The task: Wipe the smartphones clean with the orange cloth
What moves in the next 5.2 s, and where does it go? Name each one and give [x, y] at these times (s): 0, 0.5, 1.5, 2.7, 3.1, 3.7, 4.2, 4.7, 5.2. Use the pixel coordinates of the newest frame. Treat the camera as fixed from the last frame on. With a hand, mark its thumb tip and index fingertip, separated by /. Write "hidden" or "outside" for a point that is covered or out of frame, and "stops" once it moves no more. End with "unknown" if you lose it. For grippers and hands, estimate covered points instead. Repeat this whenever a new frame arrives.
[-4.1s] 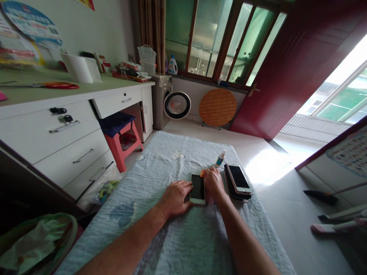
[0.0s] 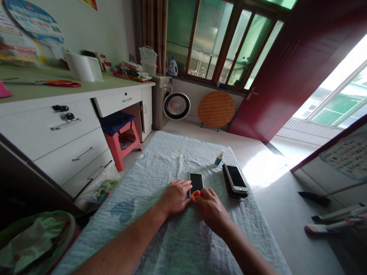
orange cloth: [196, 195] [197, 175] [187, 173] [188, 170] [198, 171] [202, 185] [205, 200] [196, 180] [192, 173]
left hand: [191, 200]/[193, 188] [192, 202]/[193, 190] [194, 199]/[192, 199] [195, 199]/[192, 199] [195, 198]/[191, 201] [196, 198]/[193, 198] stops
right hand: [197, 201]/[192, 203] [200, 176]/[195, 178] [189, 175]/[187, 177] [190, 170]/[187, 172] [201, 171]/[198, 172] [205, 186]/[203, 192] [207, 200]/[206, 208] [199, 180]/[195, 184] [194, 174]/[190, 175]

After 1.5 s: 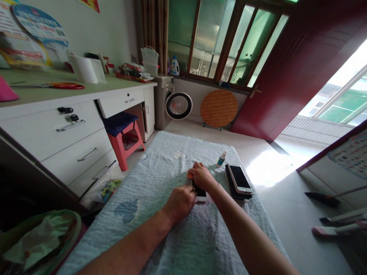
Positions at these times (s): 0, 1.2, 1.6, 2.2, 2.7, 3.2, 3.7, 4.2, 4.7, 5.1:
orange cloth: [190, 173] [191, 170] [200, 171] [205, 185] [208, 201] [199, 180] [195, 173] [194, 191] [192, 181] [191, 187]
left hand: [197, 199]/[195, 200] [198, 200]/[195, 200] [198, 199]/[194, 202] [199, 198]/[196, 199] [197, 200]/[197, 198] [199, 198]/[195, 199] [200, 201]/[195, 198] [198, 198]/[196, 176] [198, 199]/[193, 173] [195, 200]/[195, 181]
right hand: [191, 175]/[189, 178] [193, 170]/[190, 172] [204, 171]/[201, 172] [207, 186]/[206, 192] [210, 201]/[209, 209] [201, 180]/[198, 184] [196, 174]/[192, 176] [196, 193]/[192, 198] [191, 185]/[188, 187] [192, 196]/[190, 196]

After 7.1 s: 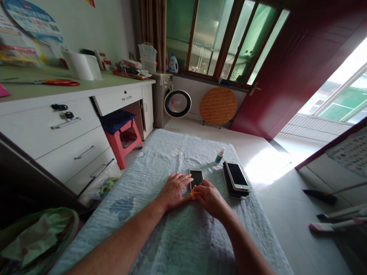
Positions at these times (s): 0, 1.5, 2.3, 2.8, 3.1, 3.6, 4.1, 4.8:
orange cloth: [194, 192] [193, 197] [200, 195] [193, 198] [194, 201] [202, 198] [200, 199] [199, 199]
left hand: [197, 199]/[195, 181] [191, 194]/[195, 181] stops
right hand: [196, 194]/[193, 200] [194, 196]/[192, 198] [203, 195]/[200, 196] [194, 198]/[194, 202] [193, 202]/[195, 204] [203, 197]/[204, 199] stops

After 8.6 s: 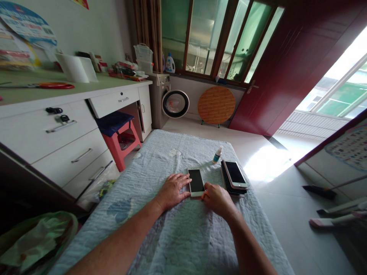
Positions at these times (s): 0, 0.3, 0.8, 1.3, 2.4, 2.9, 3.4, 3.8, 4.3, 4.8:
orange cloth: [204, 196] [206, 193] [203, 185] [204, 177] [205, 179] [201, 183] [205, 188] [207, 186] [199, 189] [200, 190]
white smartphone: [196, 182] [196, 182] [196, 182] [196, 183] [196, 183] [194, 183] [194, 183] [193, 181] [185, 175] [185, 177]
left hand: [190, 194]/[193, 181] [189, 194]/[193, 180] [191, 193]/[193, 181] [191, 193]/[193, 181] [198, 197]/[194, 182] [198, 199]/[193, 181] [198, 199]/[192, 181] [198, 198]/[193, 179] [183, 184]/[186, 171] [181, 183]/[182, 170]
right hand: [206, 194]/[206, 195] [208, 192]/[206, 196] [205, 184]/[203, 185] [208, 178]/[203, 177] [207, 180]/[202, 180] [201, 180]/[198, 179] [205, 184]/[202, 183] [207, 180]/[207, 180] [201, 184]/[201, 184] [200, 184]/[199, 185]

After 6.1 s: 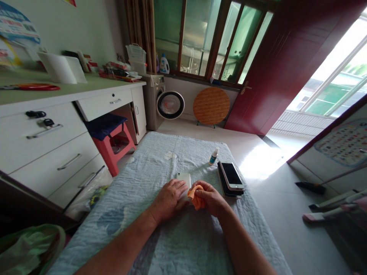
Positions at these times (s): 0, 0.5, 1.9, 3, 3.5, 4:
orange cloth: [196, 196] [197, 197] [194, 199] [189, 195] [189, 188] [183, 197]
left hand: [190, 202]/[189, 189] [190, 212]/[193, 188] [191, 207]/[192, 188] [190, 208]/[185, 183] [188, 211]/[185, 184] [186, 204]/[185, 183]
right hand: [195, 192]/[194, 190] [195, 193]/[193, 192] [193, 195]/[191, 194] [189, 196]/[188, 201] [189, 187]/[186, 192] [183, 197]/[182, 202]

